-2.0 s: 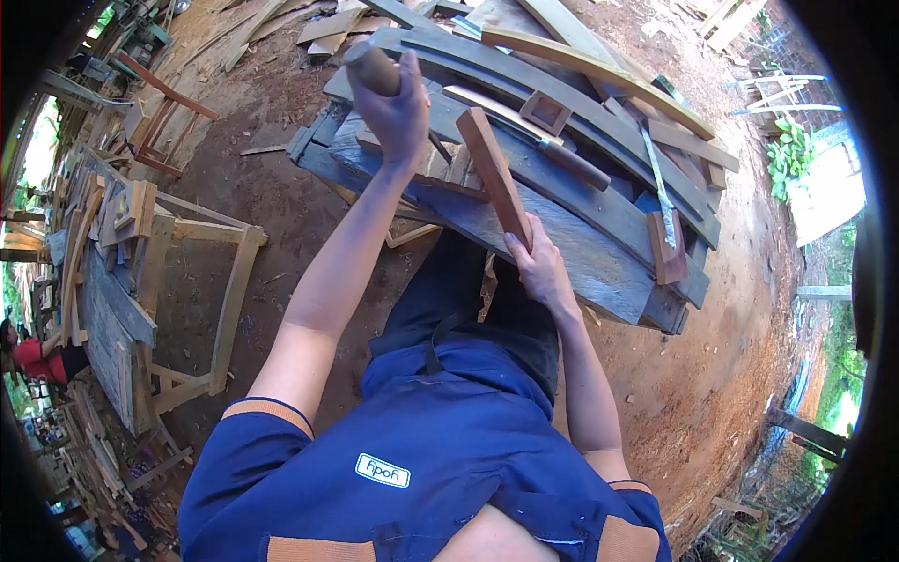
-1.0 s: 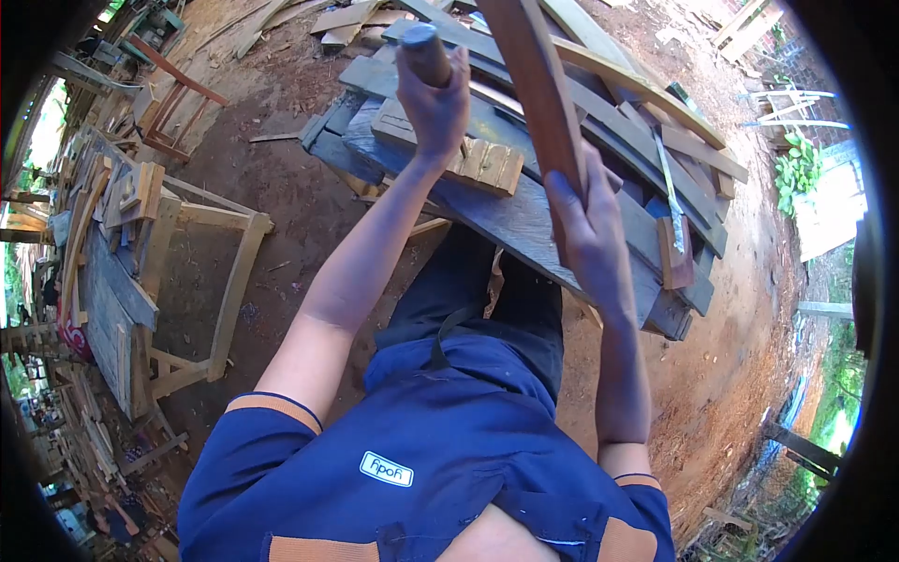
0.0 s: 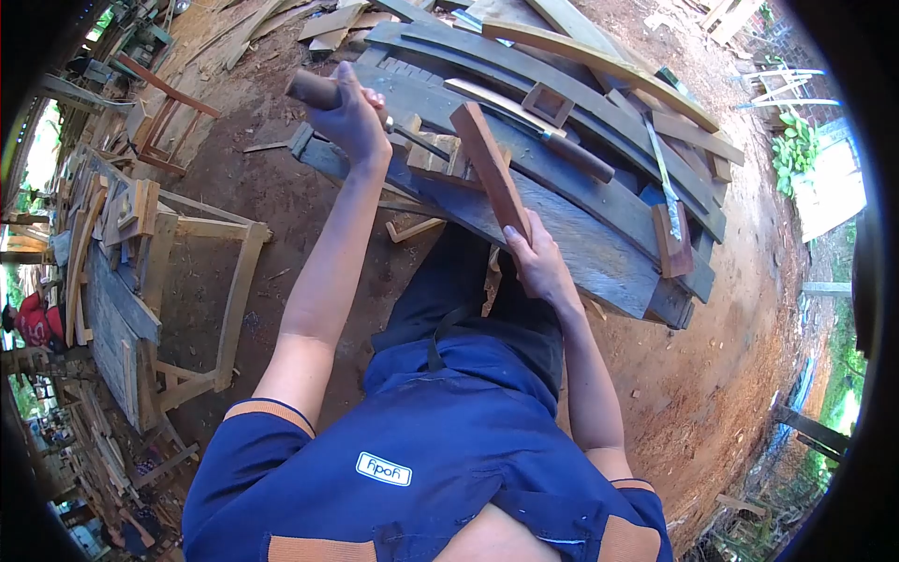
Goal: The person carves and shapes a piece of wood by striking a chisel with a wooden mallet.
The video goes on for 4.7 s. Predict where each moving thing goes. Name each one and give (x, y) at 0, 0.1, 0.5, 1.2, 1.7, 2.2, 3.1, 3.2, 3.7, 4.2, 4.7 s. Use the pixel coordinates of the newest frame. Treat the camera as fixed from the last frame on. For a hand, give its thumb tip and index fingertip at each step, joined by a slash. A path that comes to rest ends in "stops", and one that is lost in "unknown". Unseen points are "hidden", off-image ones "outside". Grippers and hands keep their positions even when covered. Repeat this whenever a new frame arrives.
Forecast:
wooden-handled chisel: (371, 115) (377, 113) (388, 103) (459, 76) (375, 110) (364, 112) (465, 77) (471, 92) (399, 101) (381, 107) (406, 95)
reddish wooden mallet bar: (493, 174) (493, 174) (492, 173) (571, 87) (500, 156) (493, 168) (621, 88) (513, 82) (520, 116) (496, 170) (497, 171)
left hand: (344, 65)/(343, 86) (356, 61)/(348, 81) (394, 52)/(375, 66) (491, 71)/(464, 63) (355, 58)/(345, 71) (334, 64)/(333, 84) (505, 77)/(470, 67) (508, 83)/(477, 73) (412, 57)/(389, 66) (365, 54)/(356, 76) (426, 49)/(408, 66)
right hand: (510, 230)/(516, 213) (511, 229)/(516, 211) (509, 230)/(515, 213) (566, 167)/(588, 111) (520, 212)/(525, 197) (508, 227)/(522, 204) (600, 158)/(621, 106) (555, 178)/(572, 120) (536, 191)/(543, 165) (516, 227)/(529, 203) (514, 229)/(527, 204)

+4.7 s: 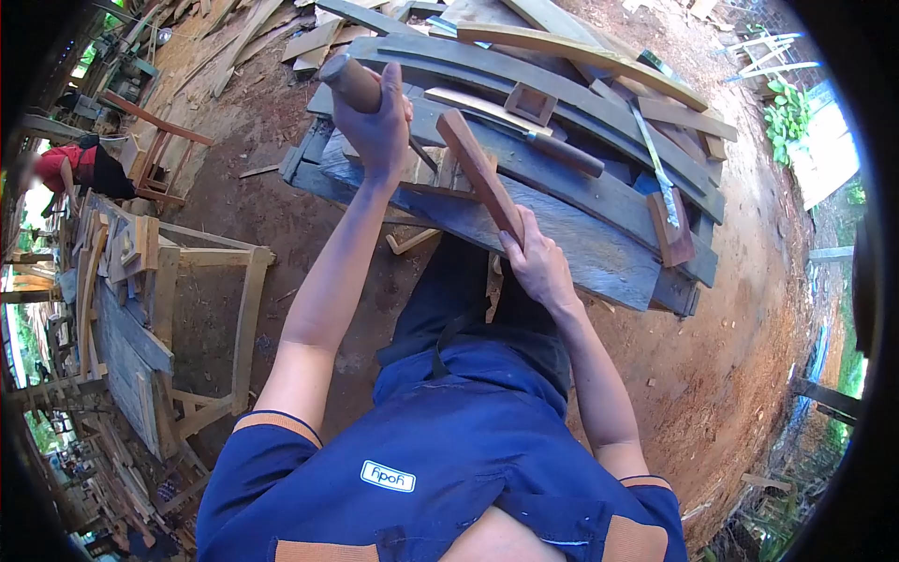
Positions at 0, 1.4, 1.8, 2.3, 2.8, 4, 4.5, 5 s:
wooden-handled chisel: (381, 115) (360, 129) (351, 152) (355, 124) (394, 101) (359, 130) (350, 129) (372, 113)
reddish wooden mallet bar: (483, 178) (485, 148) (483, 173) (483, 173) (483, 174) (486, 147) (480, 167) (479, 168)
left hand: (394, 67)/(379, 86) (340, 81)/(328, 97) (312, 121)/(312, 131) (325, 82)/(324, 97) (411, 70)/(395, 77) (334, 88)/(323, 96) (313, 86)/(314, 104) (375, 61)/(364, 81)
right hand: (506, 235)/(518, 209) (516, 206)/(522, 173) (505, 229)/(516, 202) (503, 230)/(515, 203) (505, 230)/(517, 204) (509, 206)/(514, 182) (500, 223)/(509, 197) (502, 224)/(512, 197)

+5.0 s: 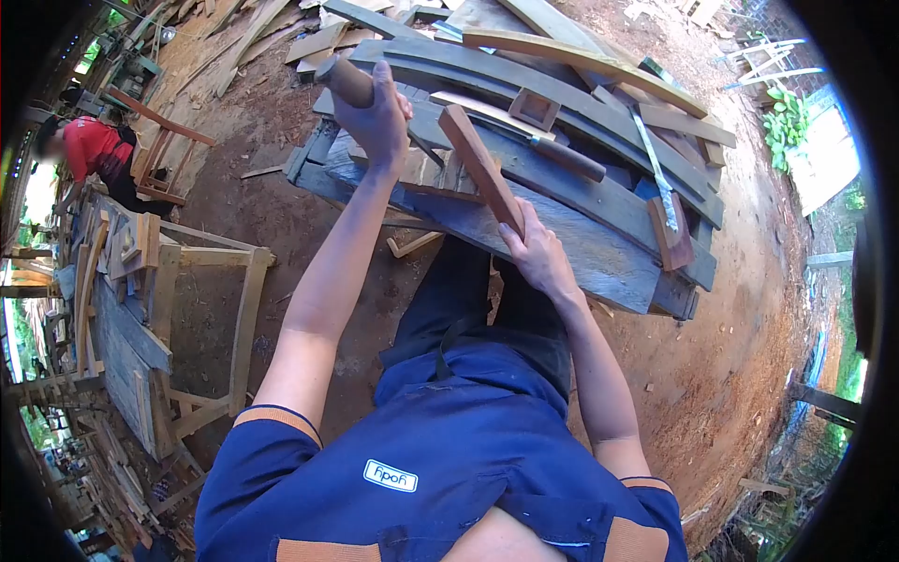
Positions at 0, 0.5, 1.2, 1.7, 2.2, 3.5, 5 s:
wooden-handled chisel: (381, 114) (439, 80) (359, 145) (359, 115) (383, 107) (360, 141) (426, 72)
reddish wooden mallet bar: (483, 171) (550, 72) (491, 167) (489, 169) (489, 169) (494, 171) (564, 67)
left hand: (385, 63)/(373, 82) (466, 69)/(442, 58) (320, 111)/(319, 124) (321, 71)/(328, 87) (391, 59)/(375, 78) (323, 104)/(322, 117) (461, 59)/(427, 48)
right hand: (505, 226)/(515, 200) (562, 114)/(579, 65) (512, 219)/(521, 194) (510, 225)/(522, 200) (508, 227)/(521, 200) (518, 222)/(525, 208) (564, 95)/(571, 61)

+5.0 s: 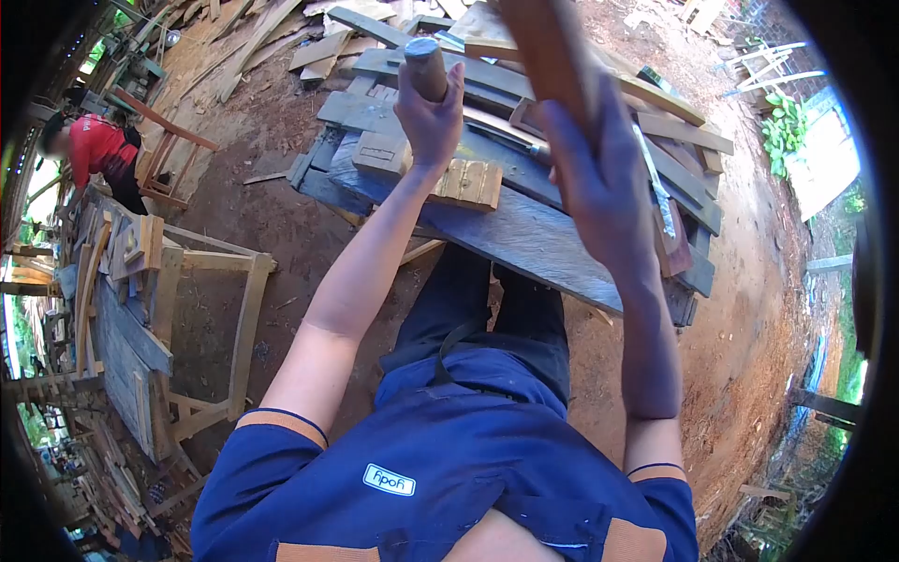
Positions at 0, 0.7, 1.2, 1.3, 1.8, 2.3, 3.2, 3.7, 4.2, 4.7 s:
wooden-handled chisel: (430, 81) (389, 115) (364, 150) (367, 141) (395, 116) (407, 108) (371, 130) (390, 112) (376, 118) (366, 160)
reddish wooden mallet bar: (562, 77) (491, 146) (492, 172) (492, 177) (499, 167) (492, 64) (496, 172) (499, 30) (371, 61) (488, 168)
left hand: (463, 69)/(431, 58) (388, 66)/(372, 79) (320, 117)/(319, 129) (325, 104)/(329, 118) (405, 74)/(386, 90) (438, 83)/(411, 75) (341, 86)/(342, 101) (398, 65)/(379, 72) (374, 78)/(347, 75) (326, 126)/(331, 142)
right hand: (562, 105)/(568, 72) (515, 202)/(522, 188) unknown

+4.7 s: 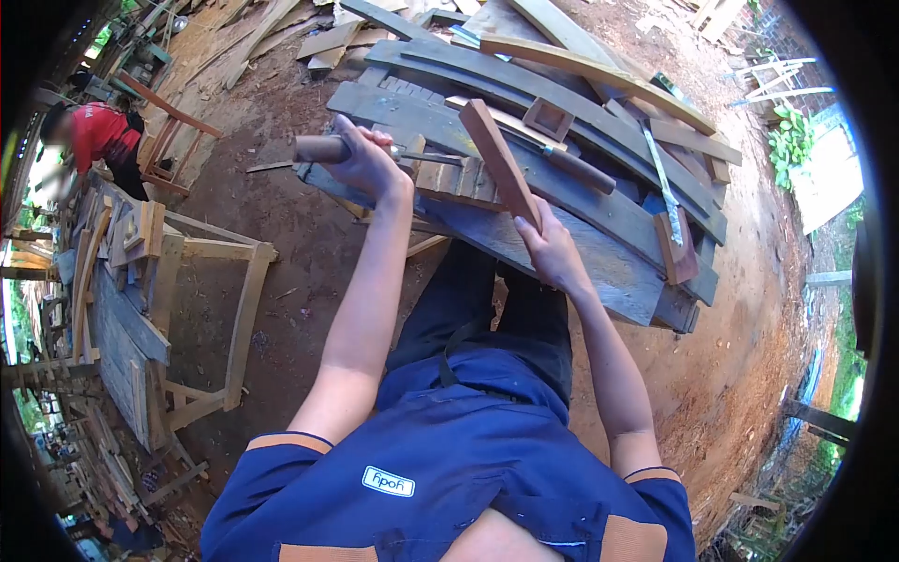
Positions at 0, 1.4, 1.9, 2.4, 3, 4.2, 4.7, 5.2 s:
wooden-handled chisel: (379, 153) (387, 220) (468, 175) (437, 103) (438, 116) (437, 130) (415, 131) (411, 134)
reddish wooden mallet bar: (501, 167) (564, 205) (584, 221) (589, 222) (587, 221) (486, 85) (534, 188) (527, 187)
notched light wood block: (459, 181) (457, 158) (510, 183) (508, 184) (508, 184) (508, 184) (481, 183) (479, 185)
left hand: (339, 116)/(343, 132) (438, 153)/(437, 185) (483, 200)/(476, 156) (425, 44)/(426, 73) (420, 62)/(428, 90) (430, 83)/(420, 91) (402, 80)/(395, 103) (384, 74)/(383, 94)
right hand: (520, 220)/(527, 197) (565, 256)/(575, 235) (578, 254)/(586, 239) (581, 251)/(582, 242) (579, 250)/(581, 241) (533, 173)/(537, 119) (543, 244)/(554, 216) (536, 245)/(552, 213)

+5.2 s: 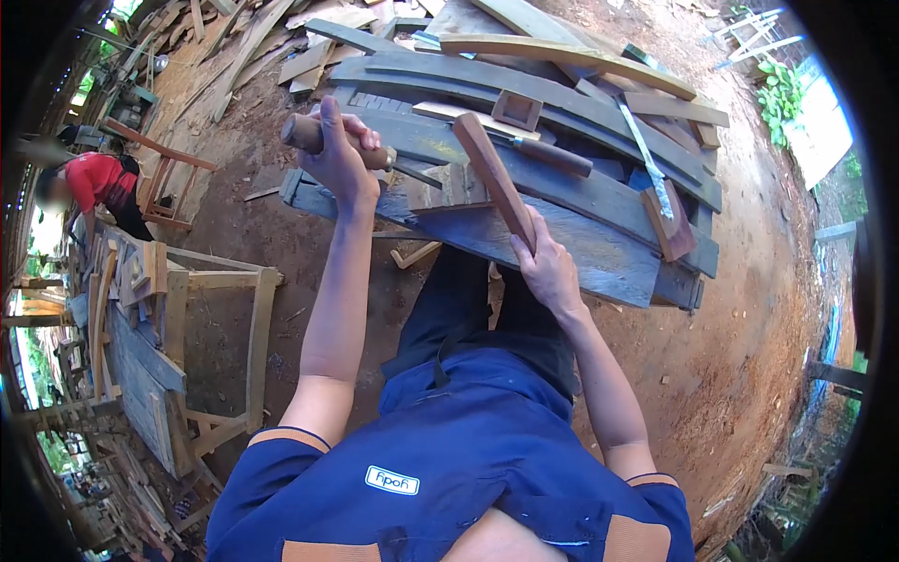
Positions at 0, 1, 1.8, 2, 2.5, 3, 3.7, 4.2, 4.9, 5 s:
wooden-handled chisel: (364, 152) (353, 155) (338, 158) (340, 155) (347, 140) (350, 127) (345, 146) (345, 169) (354, 122) (352, 121)
reddish wooden mallet bar: (497, 183) (464, 186) (469, 148) (478, 148) (481, 160) (369, 35) (345, 94) (465, 171) stops
notched light wood block: (449, 188) (440, 188) (429, 185) stops
left hand: (328, 100)/(333, 118) (317, 102)/(323, 123) (299, 113)/(309, 132) (303, 107)/(314, 128) (311, 94)/(323, 115) (333, 86)/(338, 103) (311, 113)/(312, 119) (289, 147)/(300, 155) (317, 73)/(326, 90) (322, 71)/(328, 88)
right hand: (514, 239)/(528, 205) (479, 242)/(489, 208) (482, 210)/(509, 167) (488, 209)/(514, 169) (490, 217)/(512, 181) (384, 89)/(397, 36) (398, 152)/(400, 113) (486, 224)/(495, 195) stops

